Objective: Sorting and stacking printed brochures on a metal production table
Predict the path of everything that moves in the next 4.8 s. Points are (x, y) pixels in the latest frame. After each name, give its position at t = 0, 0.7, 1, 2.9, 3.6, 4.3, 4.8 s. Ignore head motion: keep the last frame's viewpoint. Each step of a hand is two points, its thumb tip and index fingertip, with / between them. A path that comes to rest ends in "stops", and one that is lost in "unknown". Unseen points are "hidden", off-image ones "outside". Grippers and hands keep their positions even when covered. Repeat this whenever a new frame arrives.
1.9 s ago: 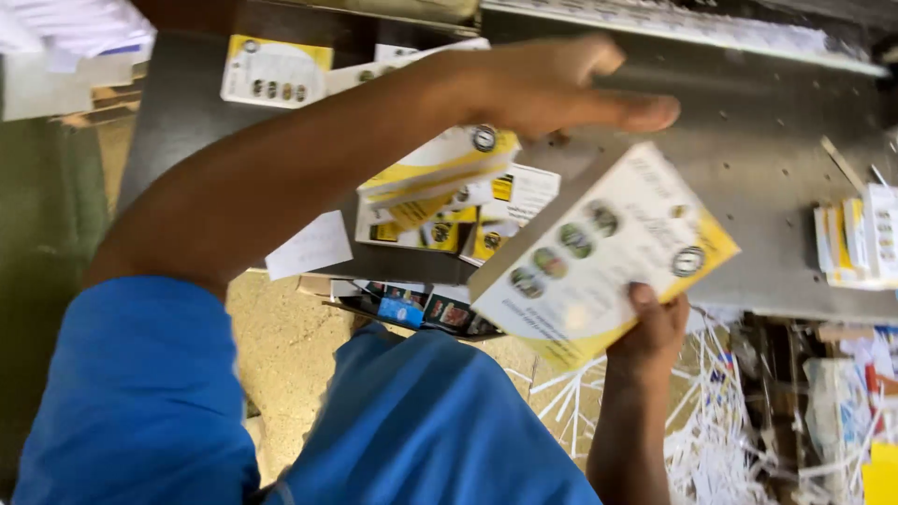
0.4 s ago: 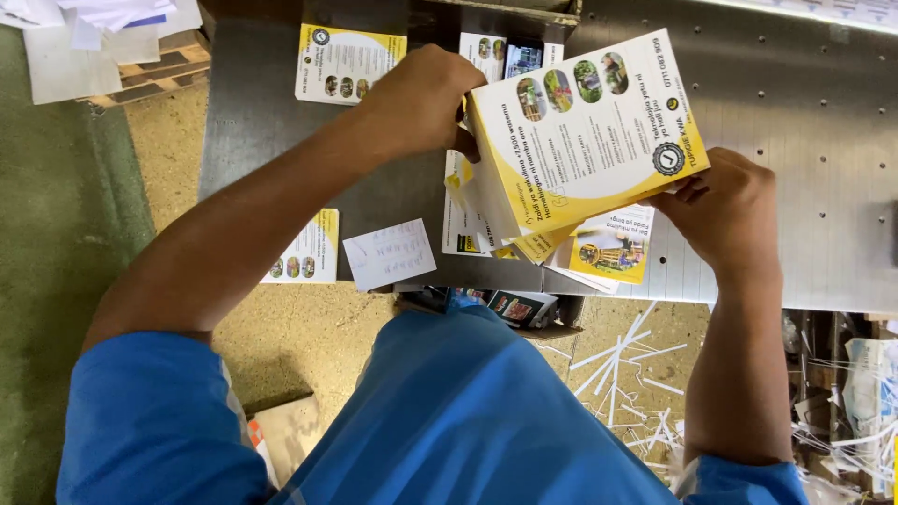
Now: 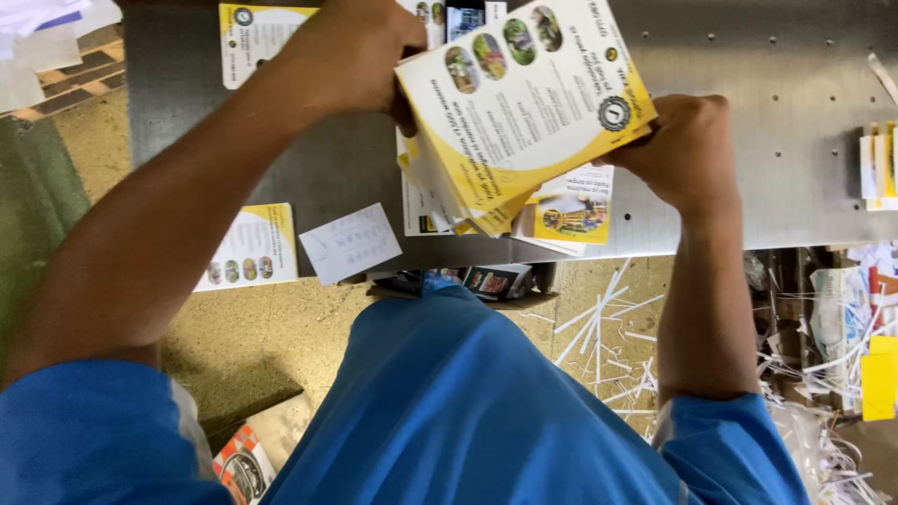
thick stack of yellow and white brochures: (525, 98) (424, 140) stops
stack of yellow and white brochures: hidden hidden hidden hidden (110, 45) (134, 61) (149, 74)
left hand: (397, 142)/(404, 85) (398, 289)/(397, 276) (403, 295)/(401, 281) (227, 74)/(256, 73) (89, 7)/outside (95, 33)/(97, 3) (124, 47)/(122, 25)
right hand: (590, 146)/(630, 149) (609, 230)/(620, 227) (617, 243)/(632, 239) unknown

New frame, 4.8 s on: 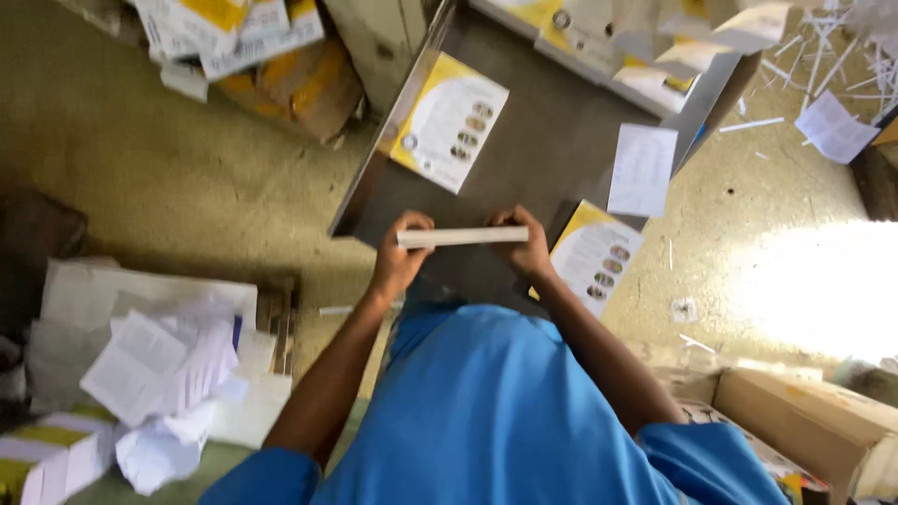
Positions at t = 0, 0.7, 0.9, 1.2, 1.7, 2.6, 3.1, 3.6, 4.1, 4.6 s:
stack of yellow and white brochures: (462, 237) (478, 223) (518, 194) (528, 180) (516, 169) (520, 166) (519, 157) stops
left hand: (434, 241)/(426, 229) (443, 245)/(431, 245) (488, 233)/(481, 238) (508, 214)/(500, 225) (490, 204)/(493, 220) (482, 142)/(486, 135) (484, 148)/(483, 140) (484, 114)/(481, 120) (480, 121)/(479, 112) (482, 121)/(481, 114)
right hand: (485, 241)/(496, 225) (524, 218)/(528, 205) (559, 181)/(558, 158) (558, 152)/(557, 131) (538, 140)/(535, 120) (541, 170)/(567, 173) (510, 157)/(527, 149) (483, 146)/(508, 150) (519, 160)/(520, 167) (518, 157)/(518, 162)

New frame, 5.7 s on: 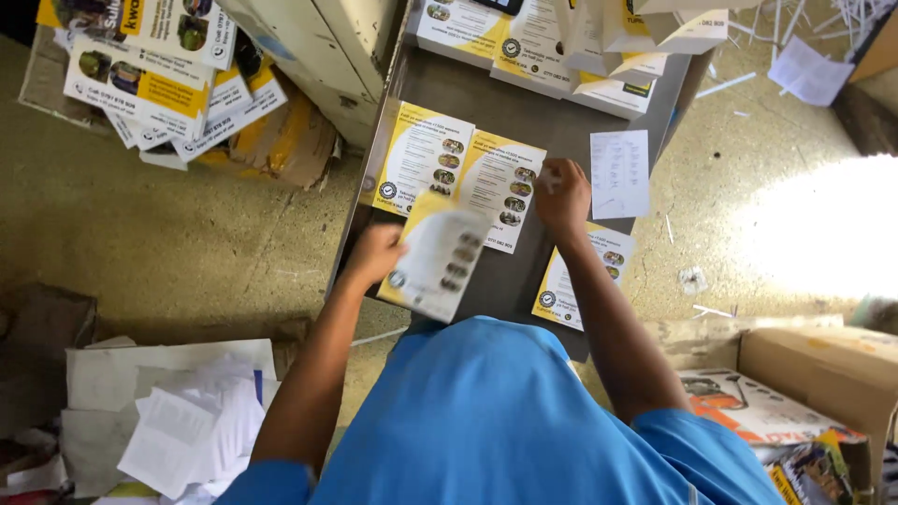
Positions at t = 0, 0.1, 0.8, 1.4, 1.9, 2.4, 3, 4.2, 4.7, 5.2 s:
stack of yellow and white brochures: (497, 189) (497, 189) (489, 212) (495, 213) (517, 208) (517, 210) (480, 33) hidden hidden hidden
thin bundle of yellow and white brochures: (436, 257) (416, 283) (394, 284) (394, 284) (394, 284) (394, 284) (394, 284) (394, 284) (401, 266) (416, 268)
left hand: (409, 251)/(406, 248) (387, 275)/(388, 270) (473, 266)/(475, 273) (472, 257)/(474, 268) (489, 229)/(479, 221) (487, 238)/(480, 226) (452, 88)/(438, 81) unknown
right hand: (543, 177)/(547, 162) (528, 187)/(539, 147) (515, 215)/(529, 167) (509, 190)/(511, 178) (551, 208)/(548, 185) (553, 206)/(551, 191) (645, 203)/(641, 190) (629, 286)/(644, 282) (608, 279)/(621, 278) (586, 284)/(599, 275)

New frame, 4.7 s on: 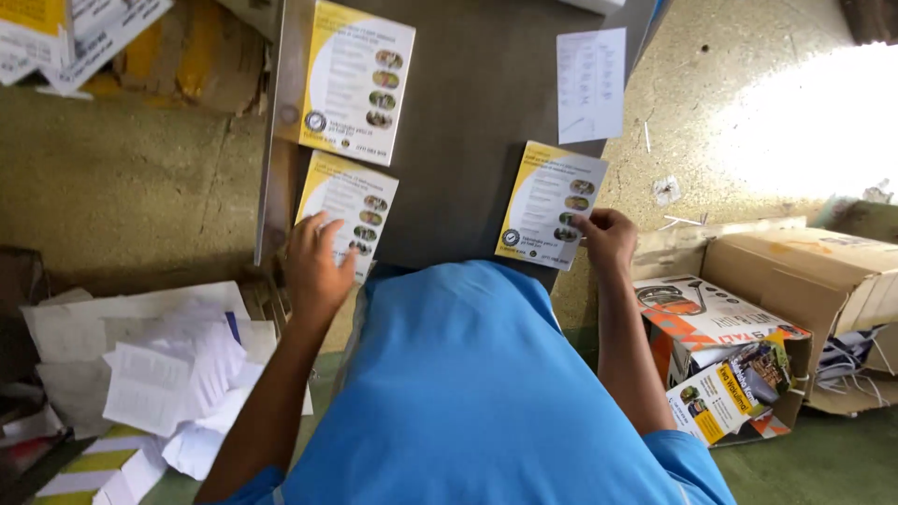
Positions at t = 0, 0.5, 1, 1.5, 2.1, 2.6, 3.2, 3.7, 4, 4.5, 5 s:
thin bundle of yellow and white brochures: (345, 213) (363, 214) (347, 201) (377, 217) hidden hidden hidden hidden hidden hidden hidden
stack of yellow and white brochures: (551, 205) (524, 218) (377, 230) (415, 242) (477, 223) (479, 199) (488, 191) (485, 179) (474, 133) (457, 120) (444, 119)
left hand: (355, 247)/(340, 218) (397, 273)/(371, 236) (319, 265)/(325, 258) (395, 273)/(389, 275) (429, 232)/(437, 221) (442, 203)/(430, 184) (457, 190)/(446, 182) (441, 194)/(434, 198) (454, 182)/(455, 182) (410, 103)/(406, 97) (402, 101)/(394, 87)
right hand: (571, 218)/(586, 215) (545, 229)/(560, 218) (411, 245)/(427, 238) (424, 252)/(433, 235) (510, 222)/(522, 198) (512, 210)/(524, 191) (508, 197)/(528, 188) (530, 181)/(535, 168) (492, 161)/(504, 149) (472, 135)/(481, 128) (466, 132)/(484, 123)

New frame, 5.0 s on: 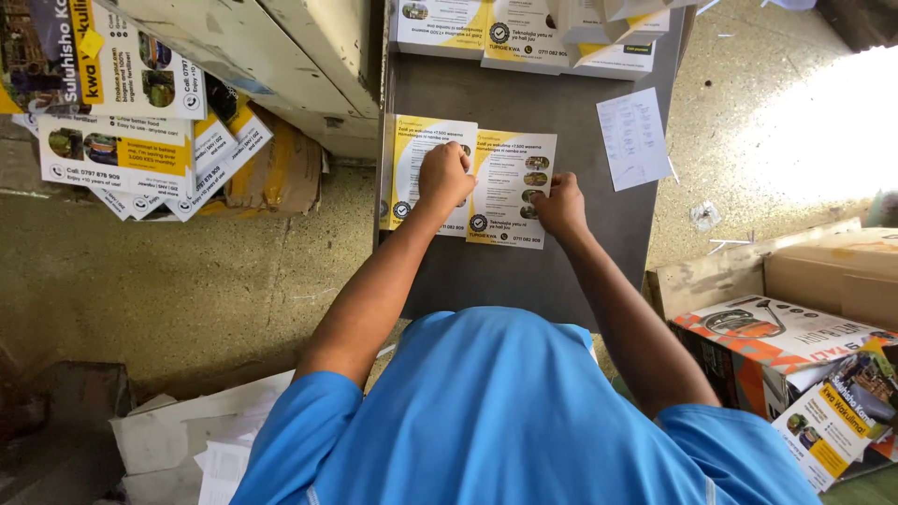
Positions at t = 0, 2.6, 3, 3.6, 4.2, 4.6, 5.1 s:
few yellow and white brochure sheets: hidden hidden (587, 135) (507, 176) hidden hidden hidden

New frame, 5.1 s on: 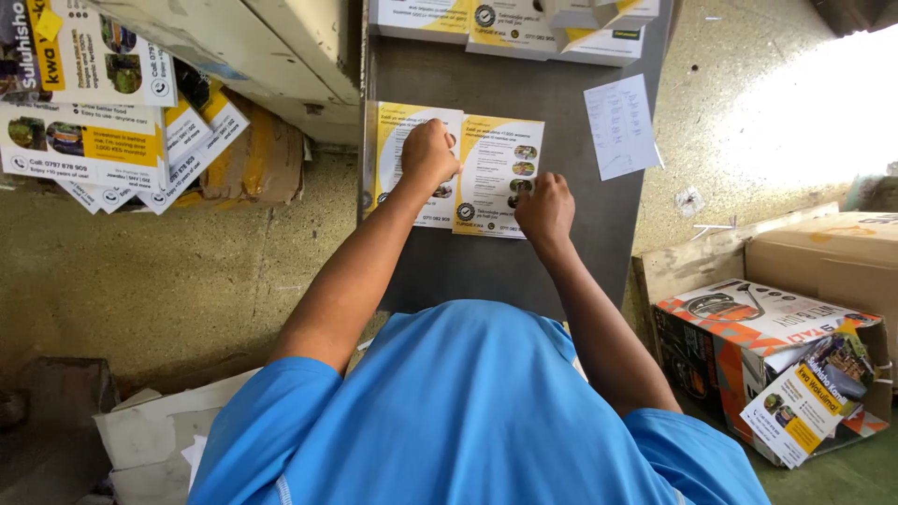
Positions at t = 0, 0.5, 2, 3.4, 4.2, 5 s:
stack of yellow and white brochures: (498, 177) (498, 177) (498, 177) (498, 177) (473, 286) (507, 276)
left hand: (455, 166)/(450, 151) (451, 161)/(450, 155) (577, 132)/(575, 119) (460, 171)/(452, 158) (464, 320)/(458, 319) (479, 304)/(468, 294)
right hand: (522, 196)/(535, 191) (558, 141)/(574, 153) (763, 97)/(754, 128) (536, 142)/(546, 116) (507, 276)/(502, 232) (542, 271)/(539, 250)

